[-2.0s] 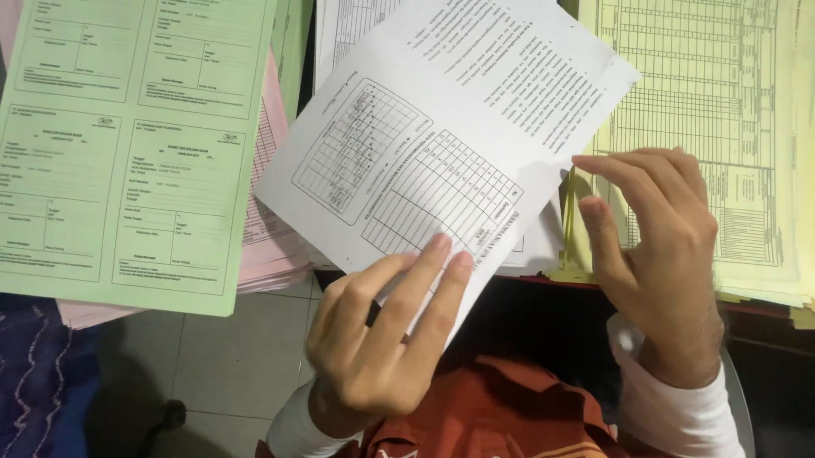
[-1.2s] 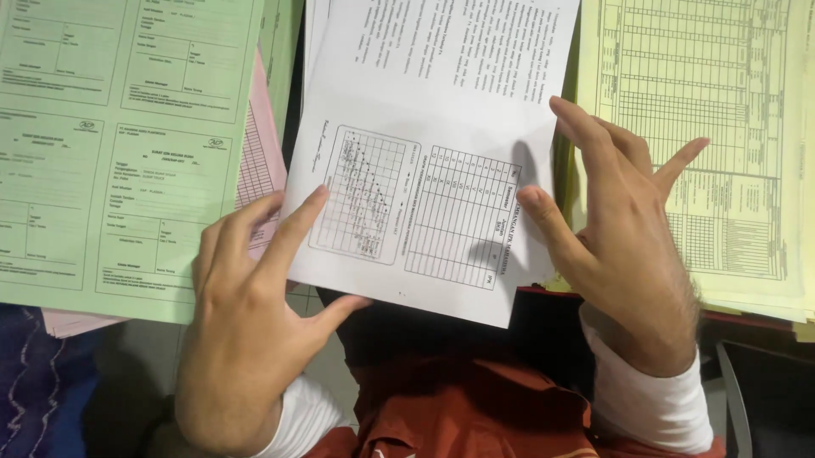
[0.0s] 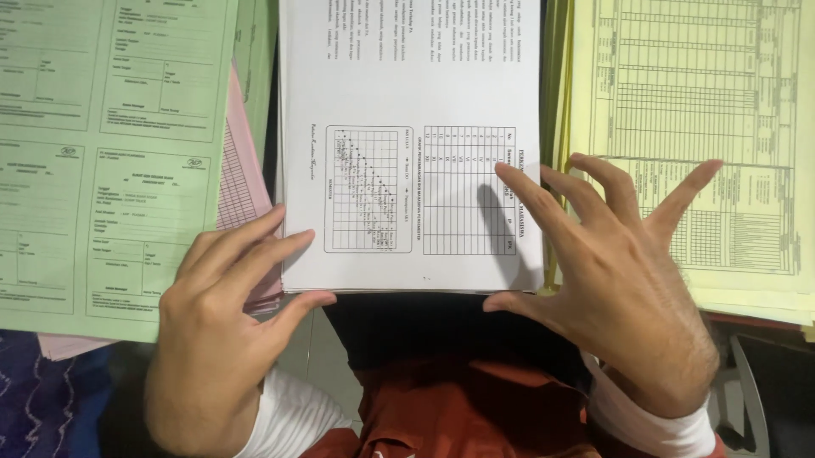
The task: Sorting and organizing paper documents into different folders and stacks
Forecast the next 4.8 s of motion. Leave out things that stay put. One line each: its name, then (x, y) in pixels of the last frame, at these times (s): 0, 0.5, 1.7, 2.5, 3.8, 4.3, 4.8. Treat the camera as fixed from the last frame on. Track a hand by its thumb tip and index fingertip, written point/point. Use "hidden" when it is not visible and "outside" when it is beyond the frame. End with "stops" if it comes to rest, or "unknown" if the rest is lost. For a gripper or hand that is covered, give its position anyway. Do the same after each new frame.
white sheet with table and chart: (410, 102) (447, 106) stops
yellow form with flower logo: hidden outside outside outside (727, 117) (724, 122) (723, 141)
left hand: (334, 296)/(305, 231) (531, 332)/(496, 254) (725, 336)/(710, 271) (729, 246)/(726, 155) unknown
right hand: (486, 319)/(506, 166) (813, 259)/outside outside outside (764, 333)/outside (776, 336)/outside (753, 292)/outside

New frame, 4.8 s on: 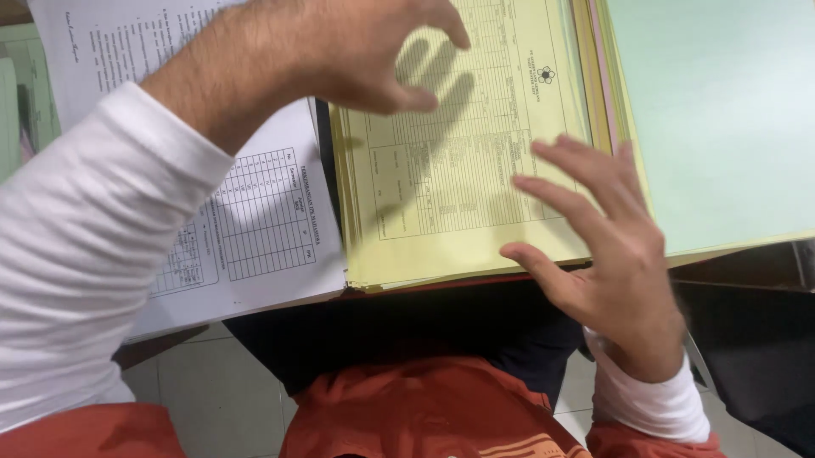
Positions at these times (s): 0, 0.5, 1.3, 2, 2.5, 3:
yellow form with flower logo: (458, 121) (459, 109) (472, 103) stops
white form with oval logos: (726, 102) (726, 102) (813, 70) outside (544, 100) (439, 141)
left hand: (435, 109)/(463, 43) (407, 224)/(450, 106) (410, 229)/(456, 100) (460, 186)/(461, 100) (444, 91)/(409, 25) (343, 115)/(314, 36)
right hand: (502, 248)/(520, 183) (447, 259)/(480, 232) (686, 200)/(708, 171) outside (688, 234)/(671, 185) (655, 229)/(630, 195)

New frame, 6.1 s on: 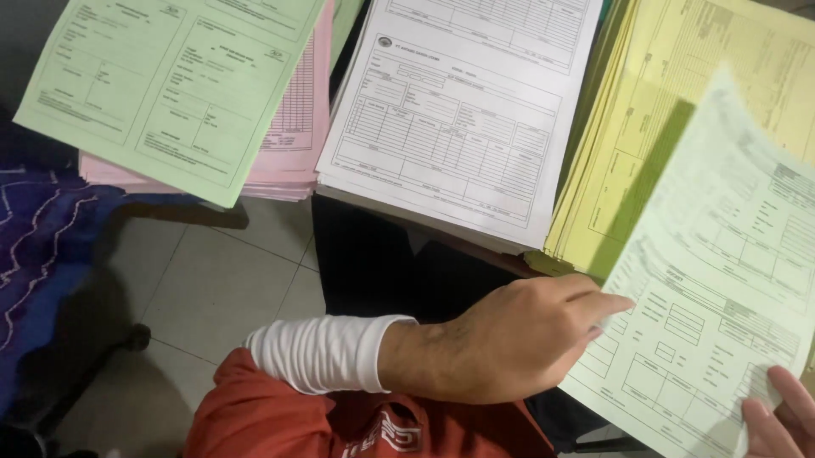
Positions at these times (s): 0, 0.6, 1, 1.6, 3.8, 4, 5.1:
green form with small boxes: (707, 286) (286, 87) (121, 49) (139, 45) hidden hidden hidden
left hand: (580, 328)/(628, 299) (127, 77)/(64, 52) unknown
right hand: (740, 423)/(749, 405) (388, 245)/(398, 144) (206, 172)/(232, 78) (191, 208)/(192, 125) outside outside outside

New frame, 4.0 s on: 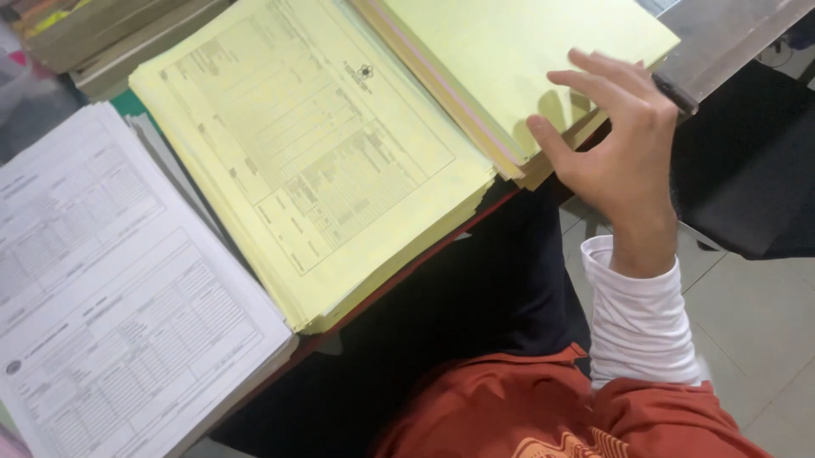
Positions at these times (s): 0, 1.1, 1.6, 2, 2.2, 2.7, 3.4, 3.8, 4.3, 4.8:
yellow checklist form: (522, 45) outside outside outside outside outside outside outside outside outside
right hand: (527, 113)/(550, 76) (565, 80)/(553, 57) (511, 130)/(541, 98) (506, 138)/(541, 104) (515, 128)/(539, 99) (524, 128)/(541, 105) (548, 81)/(544, 82) (562, 70)/(545, 82) (545, 92)/(538, 82) (532, 121)/(533, 88)

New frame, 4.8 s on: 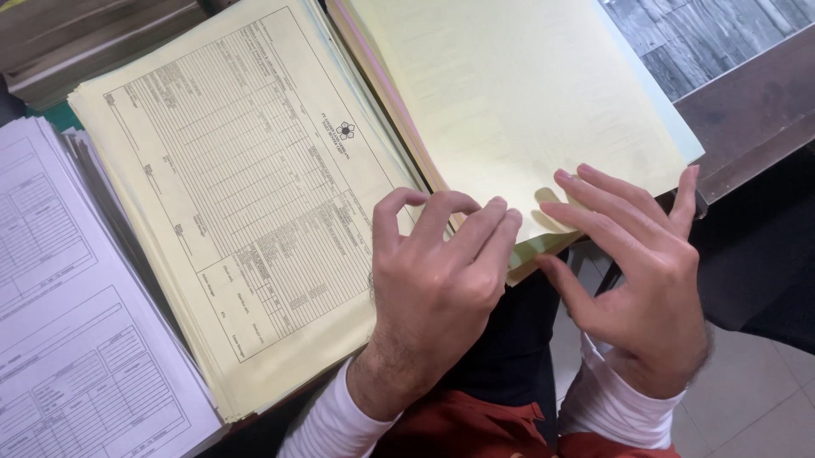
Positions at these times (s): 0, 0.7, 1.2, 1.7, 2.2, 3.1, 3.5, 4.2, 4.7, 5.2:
yellow checklist form: (516, 89) (599, 156) (478, 253) (372, 294) (329, 248) (266, 205) stops
green form with two tables: hidden (518, 93) (518, 93) (518, 93) (518, 93) (518, 93) (518, 93) (522, 83) (498, 80) (481, 109)
left hand: (505, 204)/(510, 215) (497, 412)/(454, 267) (391, 426)/(344, 320) (326, 444)/(240, 340) (234, 411)/(116, 371) (285, 407)/(218, 357) (287, 403)/(226, 354) (284, 394)/(234, 354) stops
right hand: (532, 249)/(539, 216) (729, 229)/(726, 170) (614, 302)/(678, 235) (509, 307)/(519, 268) (462, 279)/(459, 251) (403, 348)/(382, 254) (444, 275)/(445, 200) (505, 210)/(507, 178) (636, 232)/(581, 170) (592, 249)/(528, 224)

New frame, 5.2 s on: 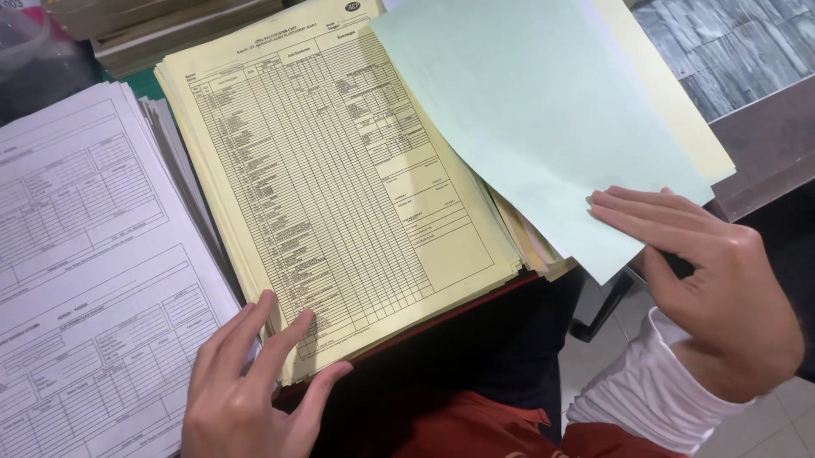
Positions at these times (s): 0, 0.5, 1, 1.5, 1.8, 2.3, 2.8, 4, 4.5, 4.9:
green form with two tables: (541, 108) (525, 104) (622, 95) (543, 142) (514, 193) (319, 244) outside hidden outside outside
left hand: (345, 358)/(308, 316) (348, 364)/(308, 319) (356, 366)/(290, 313) outside/(518, 337) (487, 405)/(468, 340) outside/(179, 445) outside outside outside outside
right hand: (651, 237)/(592, 211) (647, 222)/(590, 160) (783, 167)/(777, 107) (640, 274)/(644, 213) (615, 303)/(657, 226) (458, 370)/(476, 286) outside/(157, 410) unknown

